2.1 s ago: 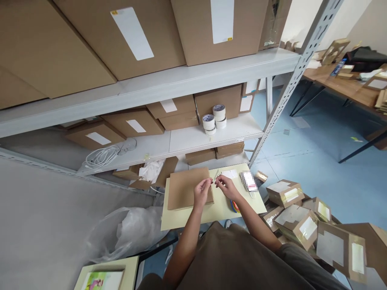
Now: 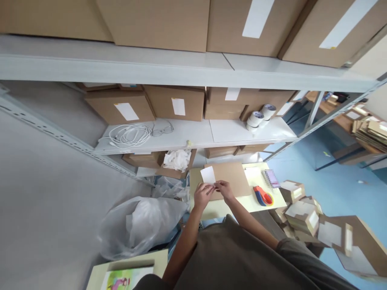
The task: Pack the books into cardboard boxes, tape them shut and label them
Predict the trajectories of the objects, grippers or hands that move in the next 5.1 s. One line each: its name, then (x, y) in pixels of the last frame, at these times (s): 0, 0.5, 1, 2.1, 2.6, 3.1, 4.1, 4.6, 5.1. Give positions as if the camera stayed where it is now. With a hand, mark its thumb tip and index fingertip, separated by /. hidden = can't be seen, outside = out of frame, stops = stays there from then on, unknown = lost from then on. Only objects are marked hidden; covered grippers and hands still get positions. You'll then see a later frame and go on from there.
flat brown cardboard box: (227, 180) (227, 180) (227, 180) (221, 180) (215, 179) (221, 187) (280, 205) (302, 257) outside
white adhesive label: (208, 176) (217, 180) (228, 176) (229, 176) (219, 176) hidden (335, 208) hidden hidden
left hand: (214, 189)/(213, 188) (215, 185)/(211, 187) (224, 181)/(222, 181) (229, 178)/(225, 170) (205, 188)/(197, 183) (207, 184)/(201, 177) (300, 201)/(291, 184) (345, 259)/(333, 245) outside
right hand: (213, 182)/(215, 186) (223, 184)/(224, 187) (232, 181)/(234, 184) (245, 180)/(243, 177) (240, 181)/(240, 176) (247, 185)/(247, 176) (355, 248)/(362, 240) outside outside

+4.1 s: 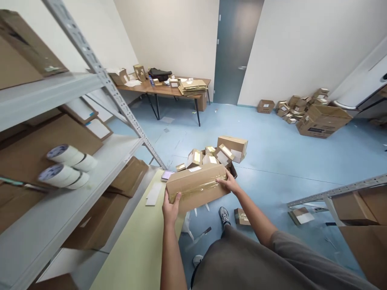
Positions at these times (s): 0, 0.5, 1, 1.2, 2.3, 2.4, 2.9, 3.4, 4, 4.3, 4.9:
flat brown cardboard box: (197, 185) (236, 184) (254, 182) (250, 184) (250, 184) (250, 184) (250, 184) hidden hidden hidden hidden
orange and blue tape dispenser: (180, 198) (180, 198) (180, 198) (180, 198) (180, 198) (180, 198) (181, 197) (182, 195) (137, 205) (114, 227) (94, 251)
left hand: (179, 192)/(167, 186) (231, 174)/(226, 172) (252, 180)/(249, 182) (244, 177)/(238, 178) (126, 244)/(118, 242) (132, 246)/(125, 243) (171, 220)/(168, 216) (175, 226)/(174, 224) (113, 249)/(113, 244) outside/(64, 275) (81, 272)/(88, 268)
right hand: (217, 179)/(218, 166) (257, 161)/(257, 156) (260, 152)/(260, 148) (260, 149)/(258, 144) (165, 192)/(162, 190) (168, 196)/(166, 193) (180, 205)/(182, 201) (182, 202)/(180, 199) (145, 209)/(142, 209) (125, 232)/(122, 230) (107, 251)/(110, 248)

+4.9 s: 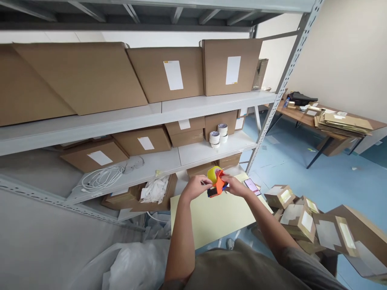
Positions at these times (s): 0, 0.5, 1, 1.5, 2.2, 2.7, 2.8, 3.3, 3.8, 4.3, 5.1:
orange and blue tape dispenser: (216, 181) (221, 175) (224, 174) (226, 172) (229, 169) (228, 168) (228, 169) (217, 160) (208, 155) (204, 152) (204, 152)
left hand: (212, 185)/(213, 185) (217, 172)/(216, 173) (218, 167)/(218, 171) (219, 166)/(220, 168) (219, 157)/(222, 159) (216, 154)/(219, 154) (213, 153)/(215, 151) (218, 179)/(210, 167) (227, 186)/(226, 174) (215, 189)/(214, 177) (180, 209)/(172, 201)
right hand: (219, 188)/(220, 188) (225, 183)/(221, 177) (225, 184)/(223, 173) (227, 179)/(226, 172) (229, 175)/(229, 170) (229, 175)/(227, 168) (229, 175)/(226, 168) (216, 163)/(218, 158) (209, 158)/(210, 154) (205, 156)/(205, 152) (191, 173)/(187, 169)

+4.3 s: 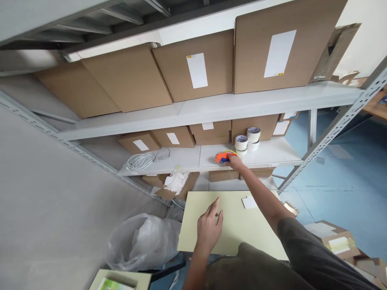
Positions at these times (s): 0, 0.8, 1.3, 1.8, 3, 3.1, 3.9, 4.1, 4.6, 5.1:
green and white book: (115, 285) (115, 285) (115, 285) outside (119, 277) (136, 256) (221, 200) (216, 200) (207, 204) (212, 205)
left hand: (220, 212)/(222, 197) (184, 214)/(179, 204) outside outside outside outside/(122, 277) (206, 208)/(205, 200) (217, 211)/(218, 200) (188, 211)/(196, 198) (202, 210)/(204, 202)
right hand: (225, 163)/(226, 158) (204, 179)/(201, 173) (156, 244)/(150, 239) outside/(124, 284) (133, 272)/(134, 260) (147, 256)/(148, 244) (228, 215)/(230, 206) (216, 215)/(217, 205) (213, 216)/(216, 204) (208, 218)/(211, 208)

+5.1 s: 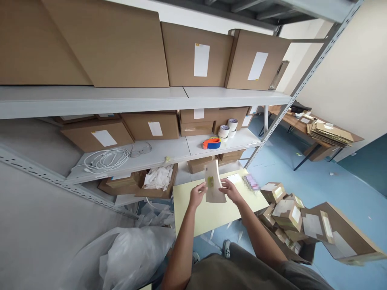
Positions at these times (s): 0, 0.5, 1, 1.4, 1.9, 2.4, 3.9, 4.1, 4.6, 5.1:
orange and blue tape dispenser: (212, 143) (212, 143) (212, 143) (212, 143) (212, 143) (212, 143) (211, 148) (215, 153) (251, 180) (257, 194)
green and white book: (213, 182) (216, 175) (213, 185) (209, 194) (193, 197) (189, 198) stops
left hand: (208, 188)/(206, 182) (208, 182)/(205, 173) (207, 192)/(203, 187) (205, 206)/(201, 203) (193, 211)/(189, 207) (185, 204)/(184, 198) (195, 178)/(193, 173) (192, 181)/(190, 175) (205, 189)/(205, 182) (219, 192)/(218, 186)
right hand: (219, 189)/(218, 182) (227, 181)/(226, 175) (225, 189)/(225, 187) (222, 197)/(221, 196) (204, 203)/(204, 202) (199, 193)/(200, 190) (215, 153)/(213, 150) (218, 159)/(217, 156) (253, 186)/(254, 185) (261, 198)/(260, 196)

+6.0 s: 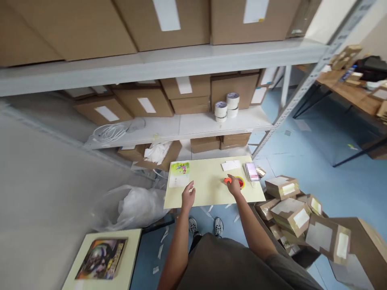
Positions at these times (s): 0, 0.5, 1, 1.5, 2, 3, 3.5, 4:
sheet of bubble wrap: (134, 205) (134, 205) (134, 205) (134, 205) (139, 204) (101, 214) (109, 208) (155, 192)
left hand: (195, 187)/(194, 181) (153, 214)/(151, 207) (106, 234)/(103, 230) (117, 217)/(114, 213) (131, 202)/(133, 199) (94, 237)/(94, 231) (110, 216)/(108, 212) (150, 199)/(149, 198)
right hand: (229, 181)/(227, 175) (181, 192)/(175, 187) (133, 204)/(128, 199) (127, 205)/(125, 200) (138, 201)/(134, 198) (101, 206)/(112, 205) (106, 203)/(115, 201) (159, 184)/(161, 182)

